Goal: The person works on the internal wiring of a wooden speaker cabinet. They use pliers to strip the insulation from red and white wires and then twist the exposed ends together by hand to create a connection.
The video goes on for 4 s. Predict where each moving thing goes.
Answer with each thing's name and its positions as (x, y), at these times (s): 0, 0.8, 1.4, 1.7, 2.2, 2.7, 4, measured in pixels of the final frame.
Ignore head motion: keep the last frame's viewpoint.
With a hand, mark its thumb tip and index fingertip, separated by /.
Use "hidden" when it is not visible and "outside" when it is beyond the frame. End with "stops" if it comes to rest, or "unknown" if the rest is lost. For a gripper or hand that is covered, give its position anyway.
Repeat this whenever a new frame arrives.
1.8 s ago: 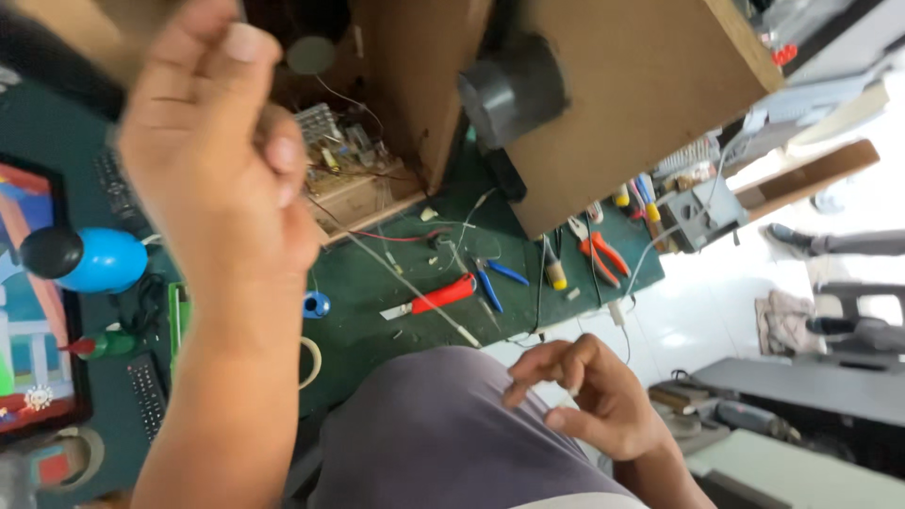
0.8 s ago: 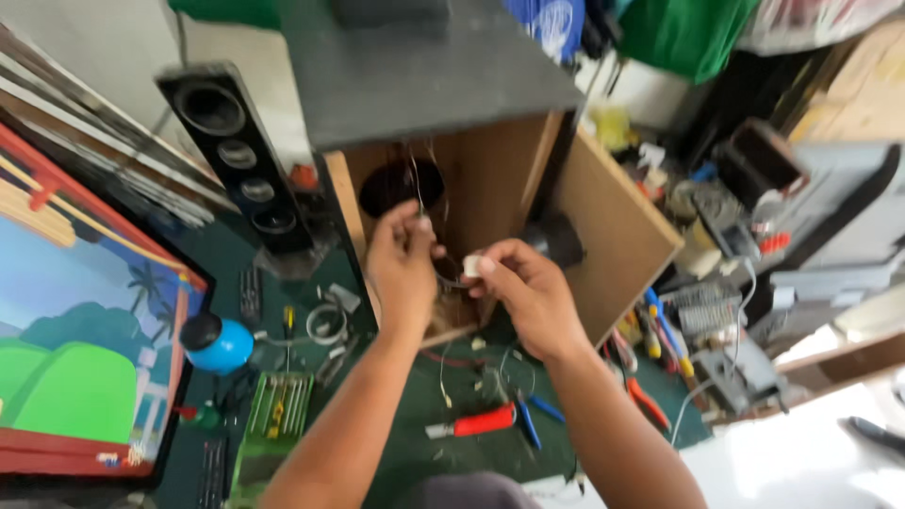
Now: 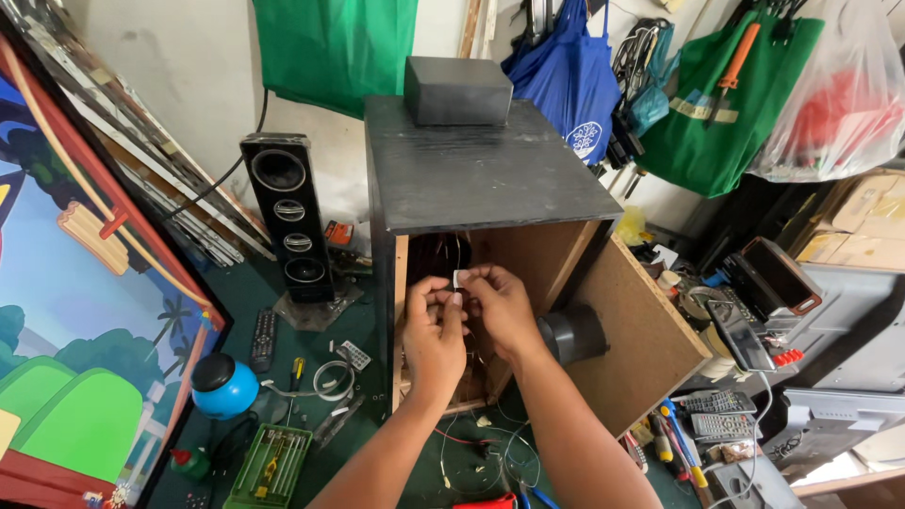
small piece of masking tape: (460, 279) (450, 279) (443, 279) (444, 280) hidden hidden (479, 274)
long thin white wire: (457, 290) (453, 281) (450, 287) (449, 290) (447, 292) (457, 346) (480, 350)
left hand: (453, 298)/(444, 284) (453, 298)/(453, 280) (454, 307)/(450, 296) (450, 307)/(448, 297) (442, 309)/(442, 302) (450, 404)/(455, 400) outside
right hand: (461, 275)/(461, 279) (454, 278)/(446, 283) (453, 282)/(447, 280) (451, 284)/(442, 282) (440, 285)/(440, 285) (456, 282)/(470, 280) (471, 393)/(465, 406)

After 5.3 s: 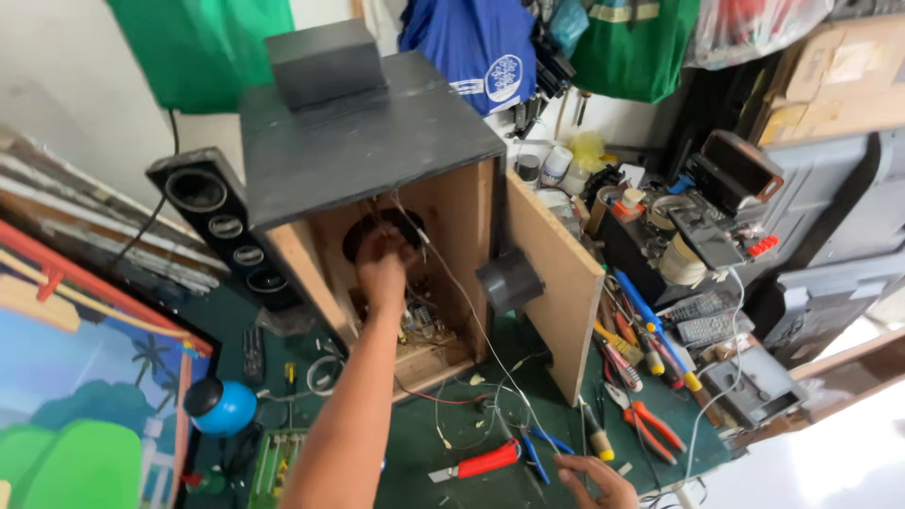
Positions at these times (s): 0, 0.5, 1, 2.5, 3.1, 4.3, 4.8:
blue-handled cutting pliers: (539, 447) (539, 447) (539, 447) (539, 447) (539, 447) (536, 419) (473, 344)
long thin white wire: (474, 314) (470, 306) (442, 286) stops
long red and black wire: (441, 400) (441, 400) (441, 400) (441, 400) (435, 407) (406, 395) (406, 395)
left hand: (396, 236)/(393, 232) (386, 218)/(379, 214) (366, 238)/(364, 237) (375, 272)/(375, 261) (392, 270)/(385, 258) (389, 264)/(404, 245) (391, 241)/(387, 218)
right hand: (559, 471)/(553, 462) (547, 450)/(543, 439) (539, 431)/(534, 421) (407, 399)/(410, 383) (467, 457)/(469, 452) (538, 427)/(563, 446) (465, 346)/(475, 364)

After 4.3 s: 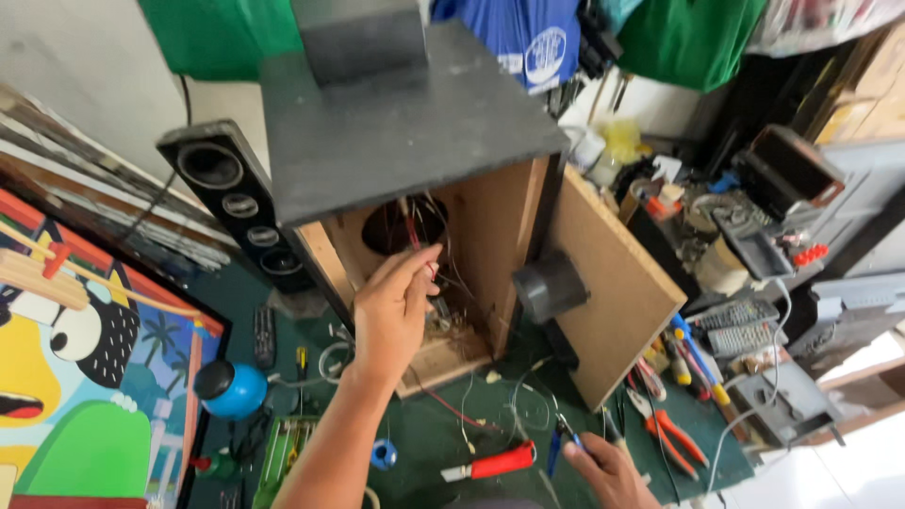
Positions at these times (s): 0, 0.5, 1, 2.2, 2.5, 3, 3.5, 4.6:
blue-handled cutting pliers: (561, 438) (514, 371) (461, 260) stops
left hand: (421, 272)/(438, 251) (426, 247)/(421, 220) (408, 248)/(409, 233) (408, 248)/(414, 241) (406, 248)/(414, 242) (406, 248)/(415, 240) (414, 248)/(414, 239) (421, 244)/(419, 235)
right hand: (564, 446)/(590, 469) (506, 374)/(513, 390) (448, 271)/(463, 267) (444, 272)/(466, 280) (444, 272)/(455, 271) (444, 269)/(463, 282) (448, 269)/(461, 276) (451, 269)/(459, 269)

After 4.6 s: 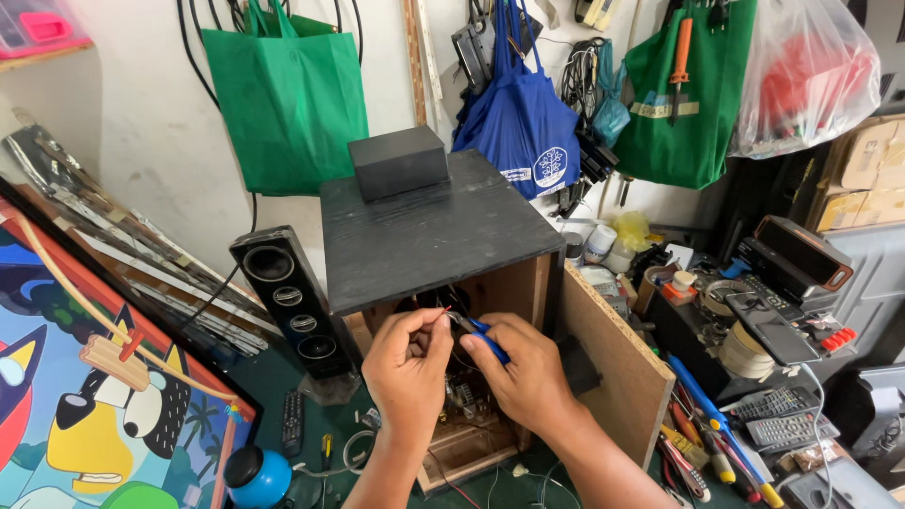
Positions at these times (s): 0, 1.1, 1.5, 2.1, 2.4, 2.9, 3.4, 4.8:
blue-handled cutting pliers: (481, 335) (483, 337) (480, 341) (494, 316) (522, 371) (508, 382) (489, 358) (474, 365)
short red wire pair: (445, 311) (451, 315) (447, 313) (429, 304) (431, 314) (436, 328) (427, 314) (457, 332)
left hand: (444, 319)/(442, 311) (448, 325)/(449, 320) (442, 326)/(447, 326) (439, 322)/(437, 328) (434, 326)/(432, 322) (396, 314)/(401, 323) (401, 321)/(406, 323) (435, 312)/(436, 309)
right hand: (470, 341)/(477, 341) (474, 346)/(488, 352) (469, 346)/(473, 343) (500, 326)/(473, 334) (538, 375)/(508, 399) (487, 393)/(479, 395) (460, 369)/(455, 368) (481, 352)/(472, 358)

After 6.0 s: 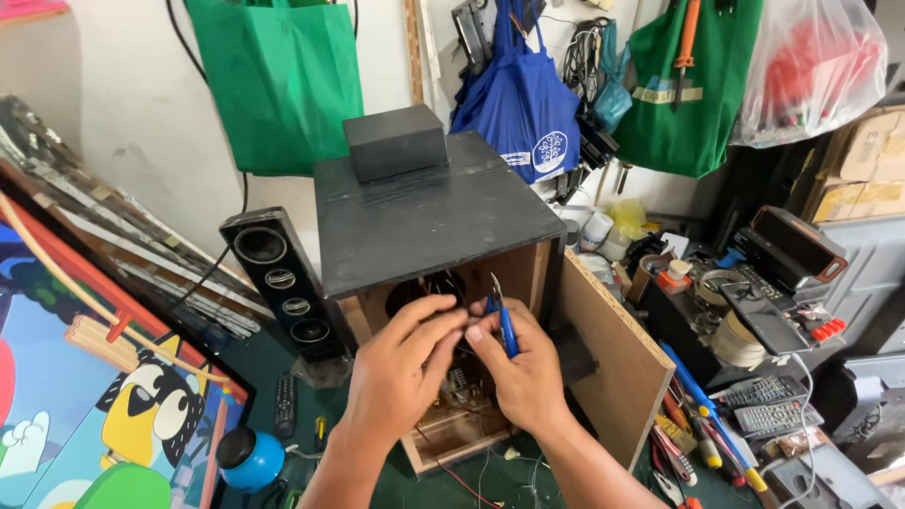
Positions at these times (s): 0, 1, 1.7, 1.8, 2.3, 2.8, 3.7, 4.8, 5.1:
blue-handled cutting pliers: (502, 320) (483, 326) stops
short red wire pair: (468, 318) (441, 297) stops
left hand: (455, 331)/(460, 312) (440, 310)/(440, 300) stops

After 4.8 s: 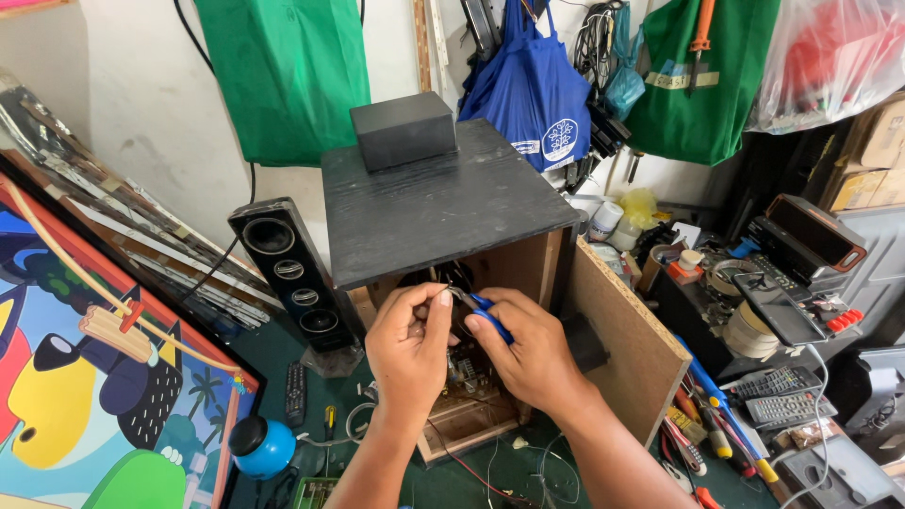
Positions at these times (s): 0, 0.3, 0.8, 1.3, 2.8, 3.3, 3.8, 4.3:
blue-handled cutting pliers: (484, 312) (485, 312) (484, 307) (503, 308) outside outside outside outside
long red and black wire: (477, 476) (477, 476) (477, 476) (477, 476) (477, 476) (477, 476) (460, 500) (443, 499)
left hand: (440, 294)/(443, 284) (445, 294)/(445, 285) (460, 291)/(451, 284) (465, 296)/(448, 298) (430, 394)/(432, 372) (476, 479)/(477, 454) (444, 468)/(440, 462) outside/(441, 476)
right hand: (473, 314)/(485, 331) (475, 313)/(487, 332) (480, 308)/(486, 342) (513, 294)/(487, 320) outside outside outside outside/(528, 504)

